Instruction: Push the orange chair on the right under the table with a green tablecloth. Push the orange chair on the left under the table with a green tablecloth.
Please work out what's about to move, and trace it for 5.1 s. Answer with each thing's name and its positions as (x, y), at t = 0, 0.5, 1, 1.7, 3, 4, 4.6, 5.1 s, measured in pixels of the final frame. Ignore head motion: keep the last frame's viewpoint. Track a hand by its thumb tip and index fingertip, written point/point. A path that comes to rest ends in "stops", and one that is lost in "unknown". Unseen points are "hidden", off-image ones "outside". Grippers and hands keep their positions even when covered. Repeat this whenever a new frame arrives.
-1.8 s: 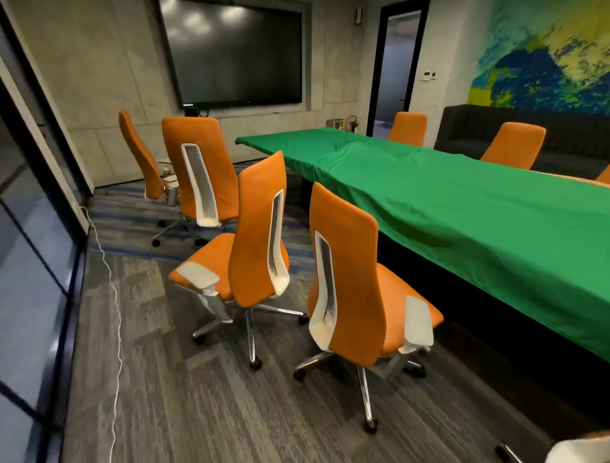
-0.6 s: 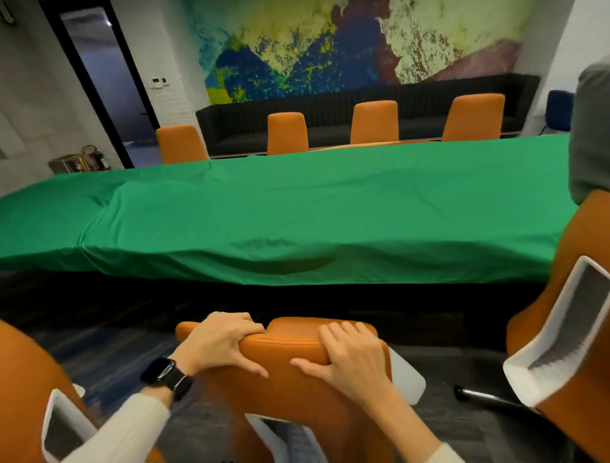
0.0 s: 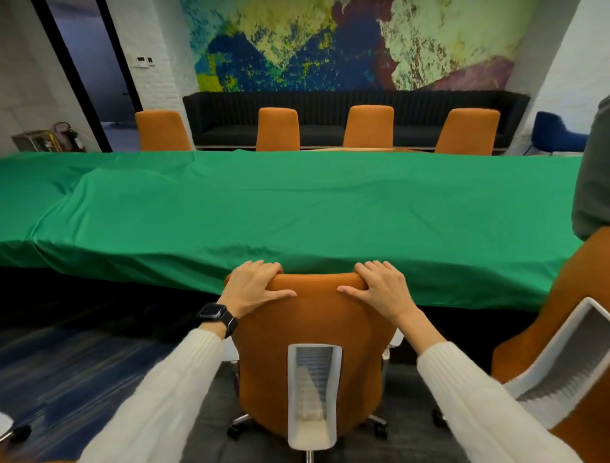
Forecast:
orange office chair: (313, 353) (321, 299) (321, 295) (334, 281) stops
orange office chair: outside outside outside outside outside (60, 420) (116, 334) (148, 294)
left hand: (299, 291)/(280, 276) (313, 224)/(297, 222) (309, 222)/(296, 212) outside unknown
right hand: (340, 281)/(362, 278) (344, 222)/(362, 226) (342, 220)/(361, 224) (50, 355)/(24, 333) outside outside outside (27, 238)/(59, 219)

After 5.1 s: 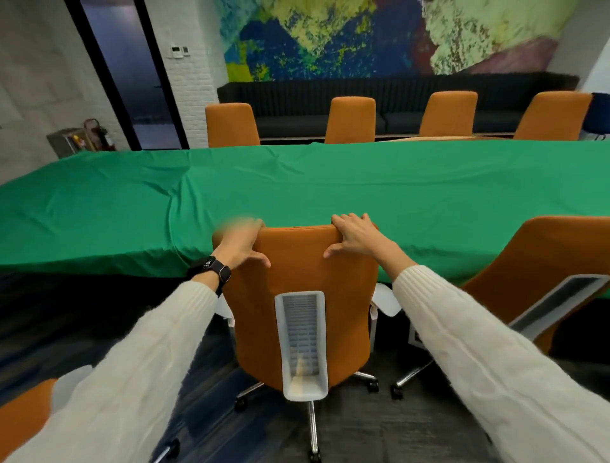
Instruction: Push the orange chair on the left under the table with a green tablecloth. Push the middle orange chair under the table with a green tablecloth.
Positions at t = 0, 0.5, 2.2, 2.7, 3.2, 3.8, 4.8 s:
orange office chair: (300, 301) (306, 276) (301, 271) stops
orange office chair: (27, 412) (27, 412) (27, 412) outside outside outside (119, 281)
left hand: (273, 267)/(261, 231) (283, 232)/(273, 204) unknown
right hand: (322, 254)/(338, 230) (325, 223)/(339, 205) unknown

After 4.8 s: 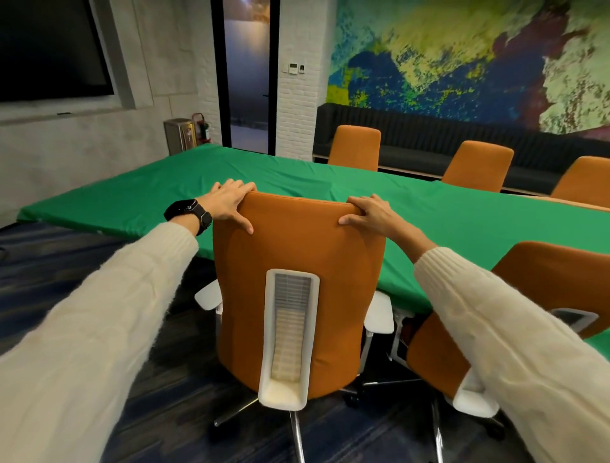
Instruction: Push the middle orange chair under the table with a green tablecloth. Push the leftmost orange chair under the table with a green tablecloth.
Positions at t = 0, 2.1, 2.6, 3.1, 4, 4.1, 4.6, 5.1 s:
orange office chair: (295, 291) (303, 263) stops

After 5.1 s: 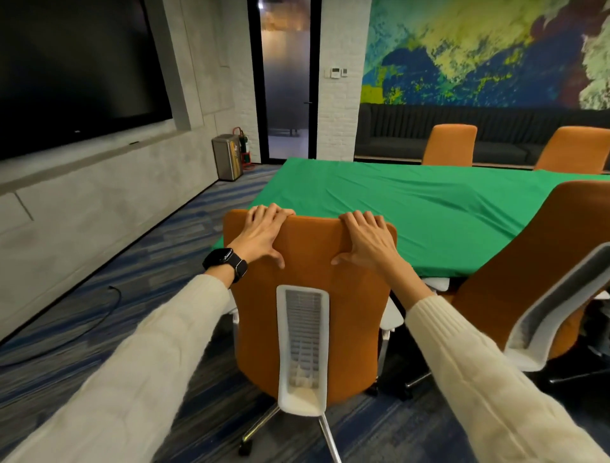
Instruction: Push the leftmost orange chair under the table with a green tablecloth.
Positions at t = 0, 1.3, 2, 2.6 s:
orange office chair: (307, 305) (328, 244) (333, 236) (337, 234)
left hand: (285, 266)/(291, 212) (317, 210)/(318, 172) (318, 208)/(319, 171) (315, 225)/(311, 186)
right hand: (330, 264)/(343, 220) (349, 205)/(357, 176) (351, 203)/(359, 174) (371, 217)/(371, 187)

